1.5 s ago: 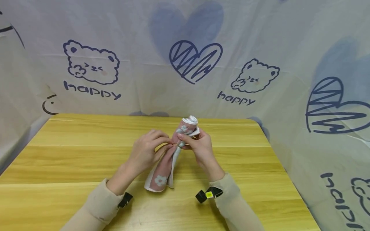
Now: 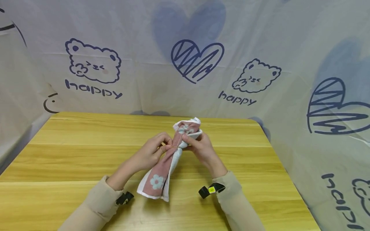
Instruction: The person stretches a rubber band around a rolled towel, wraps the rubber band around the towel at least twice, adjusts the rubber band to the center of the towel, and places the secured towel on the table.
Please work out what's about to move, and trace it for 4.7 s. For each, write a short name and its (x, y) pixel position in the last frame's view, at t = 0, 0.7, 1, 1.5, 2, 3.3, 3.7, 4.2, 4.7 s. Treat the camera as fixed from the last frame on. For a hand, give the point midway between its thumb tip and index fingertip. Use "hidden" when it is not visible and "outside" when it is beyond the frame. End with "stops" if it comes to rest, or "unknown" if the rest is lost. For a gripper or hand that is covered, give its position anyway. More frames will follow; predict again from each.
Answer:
rolled pink and pale blue towel: (174, 154) (175, 153) (178, 155) (177, 157) (176, 156) (178, 151) (178, 151) (178, 154) (181, 156)
left hand: (172, 146) (174, 145) (176, 149) (176, 154) (173, 150) (174, 145) (174, 143) (175, 147) (177, 153)

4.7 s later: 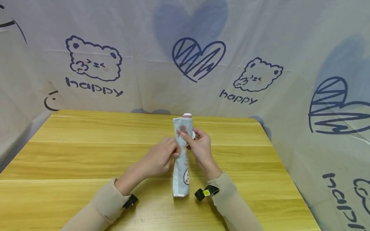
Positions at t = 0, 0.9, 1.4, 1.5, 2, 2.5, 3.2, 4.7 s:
rolled pink and pale blue towel: (182, 155) (177, 151) (175, 152) (175, 152) (174, 155) (180, 155) (171, 142) (164, 152)
yellow rubber band: (183, 149) (178, 145) (178, 147) (178, 148) (175, 152) (181, 151) (171, 137) (164, 151)
left hand: (178, 152) (172, 143) (174, 144) (174, 145) (172, 148) (176, 152) (168, 138) (145, 145)
right hand: (183, 131) (183, 125) (181, 127) (181, 128) (178, 130) (182, 129) (172, 136) (182, 146)

